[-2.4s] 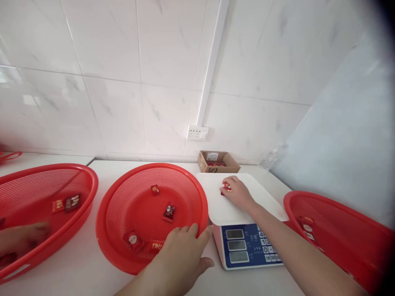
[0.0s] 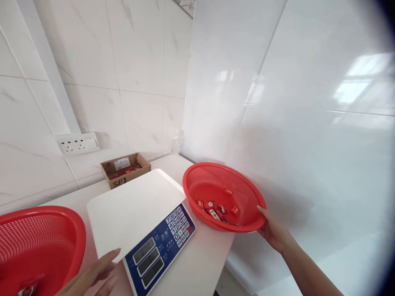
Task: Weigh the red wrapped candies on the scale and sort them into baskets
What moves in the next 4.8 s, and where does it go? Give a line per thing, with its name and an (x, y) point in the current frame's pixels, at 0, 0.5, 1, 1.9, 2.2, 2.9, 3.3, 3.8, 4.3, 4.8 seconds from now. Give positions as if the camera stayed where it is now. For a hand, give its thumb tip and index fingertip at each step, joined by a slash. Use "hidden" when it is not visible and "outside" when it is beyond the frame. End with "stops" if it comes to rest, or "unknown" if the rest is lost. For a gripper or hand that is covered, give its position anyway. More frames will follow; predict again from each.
red plastic basket: (223, 197) (244, 165) (179, 163) (188, 146) (235, 178) (218, 192) (200, 174) (194, 178) (197, 184) (197, 184)
pile of red wrapped candies: (215, 210) (234, 186) (182, 183) (132, 207) stops
right hand: (256, 205)/(255, 208) (273, 177)/(275, 178) (214, 171)/(221, 183) (217, 178)/(226, 194) (253, 197)/(255, 203) (236, 206)/(237, 208) (215, 181)/(216, 184) (184, 189)/(191, 182) (182, 187)/(186, 179) (129, 229)/(136, 205)

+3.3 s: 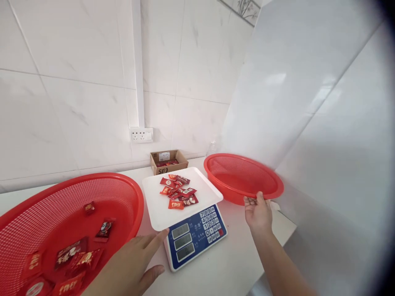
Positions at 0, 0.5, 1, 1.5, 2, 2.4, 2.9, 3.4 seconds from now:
red plastic basket: (243, 178) (238, 181) (240, 187) stops
left hand: (157, 263)/(167, 234) (157, 259)/(166, 229) (160, 261)/(166, 237) (160, 261)/(166, 234) (159, 264)/(167, 232) (159, 264)/(167, 232) (160, 265)/(167, 234) (170, 238)/(184, 222)
right hand: (258, 190)/(259, 194) (224, 189)/(229, 185) (221, 187)/(225, 181) (173, 208)/(178, 191) (182, 197)/(181, 190) (192, 181)/(192, 178) (184, 205)/(182, 201) (190, 209)/(191, 209)

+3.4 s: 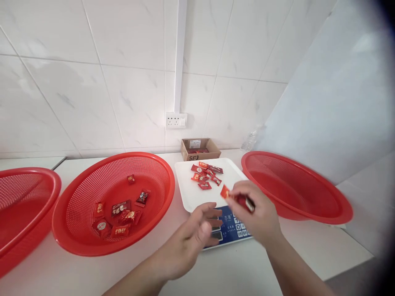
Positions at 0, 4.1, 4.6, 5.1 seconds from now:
pile of red wrapped candies: (206, 175) (206, 182) (209, 181) (214, 182)
handful of red wrapped candies: (238, 198) hidden hidden outside
right hand: (227, 198)/(227, 198) (202, 177)/(201, 172) (217, 167)/(214, 162) (268, 239)/(254, 224)

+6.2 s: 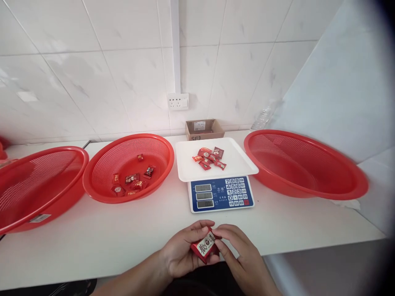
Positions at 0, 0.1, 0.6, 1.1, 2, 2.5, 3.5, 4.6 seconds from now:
handful of red wrapped candies: (204, 245) (204, 245) (199, 234) (200, 235) (201, 252) (197, 249) (191, 242) (190, 243)
left hand: (208, 227)/(211, 225) (210, 231)/(210, 221) (210, 246)/(206, 206) (210, 250)/(209, 217) (208, 250)/(210, 234) (202, 233)/(207, 230) (195, 238)/(199, 226) (190, 251)/(197, 229)
right hand: (218, 239)/(211, 234) (216, 238)/(209, 226) (210, 231)/(204, 229) (204, 226)/(204, 227) (208, 258)/(201, 241) (208, 239)/(204, 241) (220, 170)/(217, 165) (227, 178)/(221, 175)

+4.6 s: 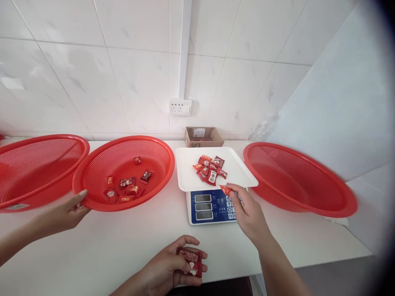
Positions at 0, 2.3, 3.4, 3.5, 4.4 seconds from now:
handful of red wrapped candies: (190, 261) (209, 248) (210, 246) (206, 250) (212, 242)
left hand: (191, 272)/(197, 244) (201, 244)/(201, 241) (207, 246)/(202, 250) (206, 245)/(202, 249) (211, 249)/(210, 242)
right hand: (232, 191)/(224, 186) (216, 253)/(209, 243) (223, 249)/(224, 247) (219, 252)/(216, 240) (218, 245)/(212, 245)

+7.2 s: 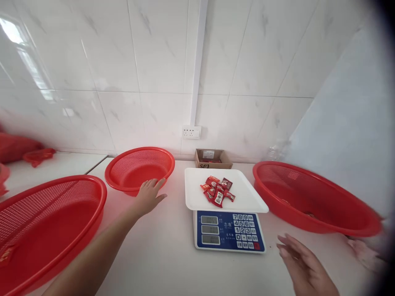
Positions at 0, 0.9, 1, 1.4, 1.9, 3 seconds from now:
red plastic basket: (140, 170) (149, 168) (149, 167) (148, 169) (147, 170) (138, 169)
pile of red wrapped candies: (217, 191) (218, 189) (218, 188) (218, 189) (216, 187) (210, 182)
left hand: (165, 191)/(165, 180) (151, 204)/(151, 189) (149, 200)/(147, 185) (146, 201)/(145, 197) stops
right hand: (288, 255)/(290, 244) (228, 196)/(221, 186) (227, 193)/(223, 184) (225, 190)/(223, 187) (220, 173)/(219, 173) (211, 176)/(208, 174)

